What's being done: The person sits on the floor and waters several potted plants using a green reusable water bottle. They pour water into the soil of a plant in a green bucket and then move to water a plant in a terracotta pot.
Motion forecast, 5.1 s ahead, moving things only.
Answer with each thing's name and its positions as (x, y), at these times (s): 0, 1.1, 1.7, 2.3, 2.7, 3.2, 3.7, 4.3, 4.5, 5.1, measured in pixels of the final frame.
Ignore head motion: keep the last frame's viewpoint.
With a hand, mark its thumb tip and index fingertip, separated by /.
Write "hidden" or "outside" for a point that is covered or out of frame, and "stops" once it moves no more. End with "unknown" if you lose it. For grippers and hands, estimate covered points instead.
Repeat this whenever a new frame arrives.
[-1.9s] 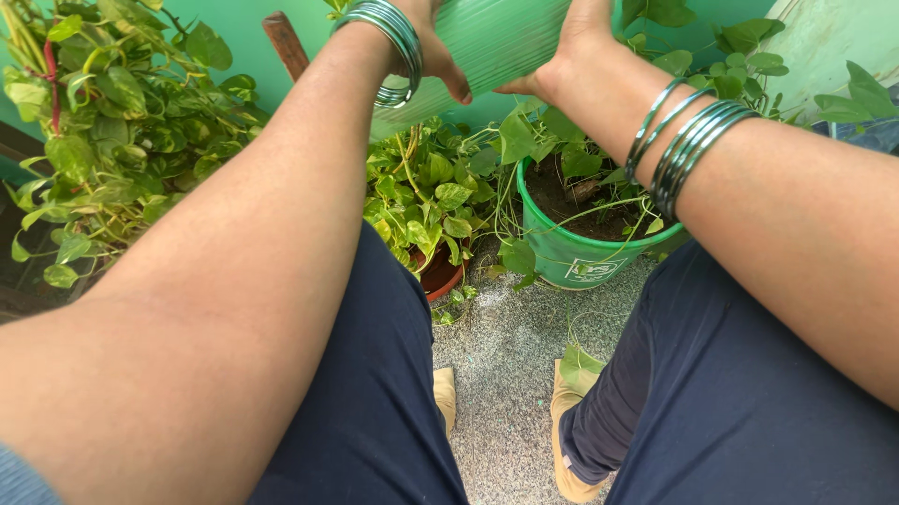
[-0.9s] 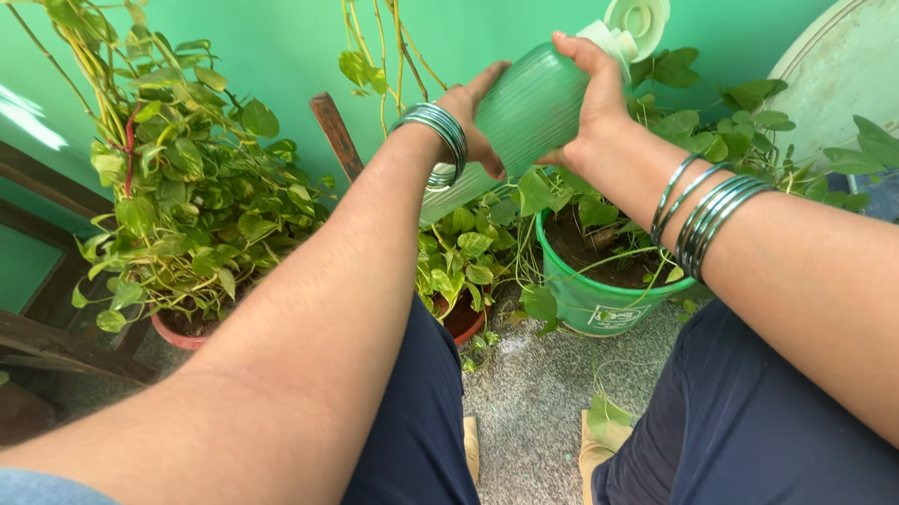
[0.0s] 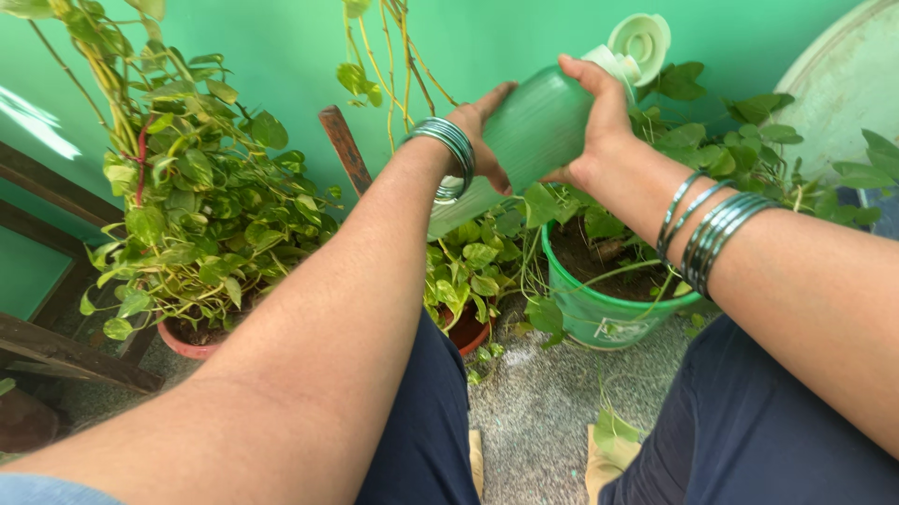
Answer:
left hand: (505, 199)/(513, 80) (504, 196)/(505, 81) (505, 195)/(501, 91) (529, 198)/(499, 84) (527, 192)/(502, 79) (525, 197)/(509, 86) (524, 202)/(509, 91) stops
right hand: (571, 60)/(536, 86) (561, 57)/(538, 86) (549, 59)/(544, 83) (575, 48)/(550, 71) (568, 45)/(554, 65) (575, 53)/(547, 74) (573, 57)/(547, 78) (579, 49)/(551, 84) (585, 36)/(555, 80) (576, 41)/(560, 89)

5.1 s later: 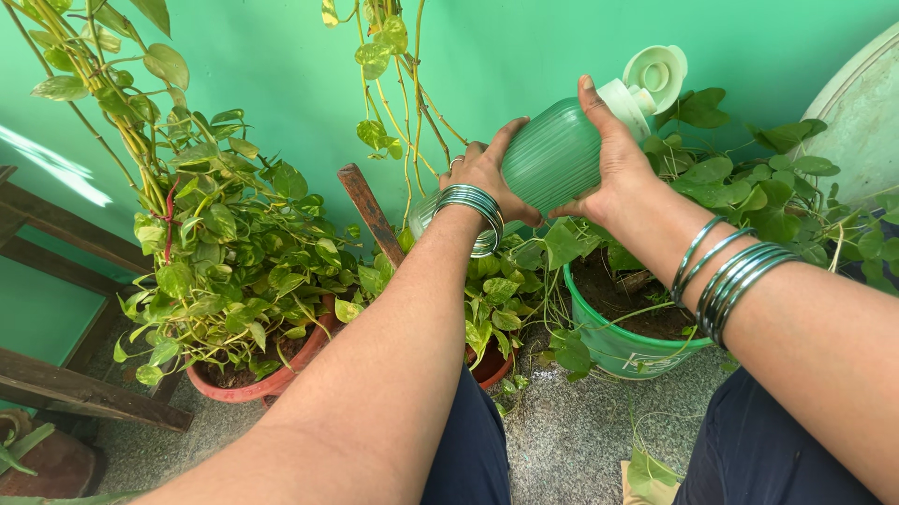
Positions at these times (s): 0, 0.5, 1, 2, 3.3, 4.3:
green ribbed water bottle with flip lid: (538, 166) (533, 165) (527, 162) (525, 164) (518, 160) (515, 159)
left hand: (536, 234)/(524, 120) (535, 231)/(521, 120) (530, 227)/(523, 113) (520, 224)/(530, 110) (508, 218)/(534, 107) (508, 215)/(534, 105)
right hand: (588, 79)/(574, 120) (581, 83)/(563, 119) (582, 94)/(561, 114) (595, 93)/(553, 120) (600, 102)/(563, 124) (602, 104)/(564, 123)

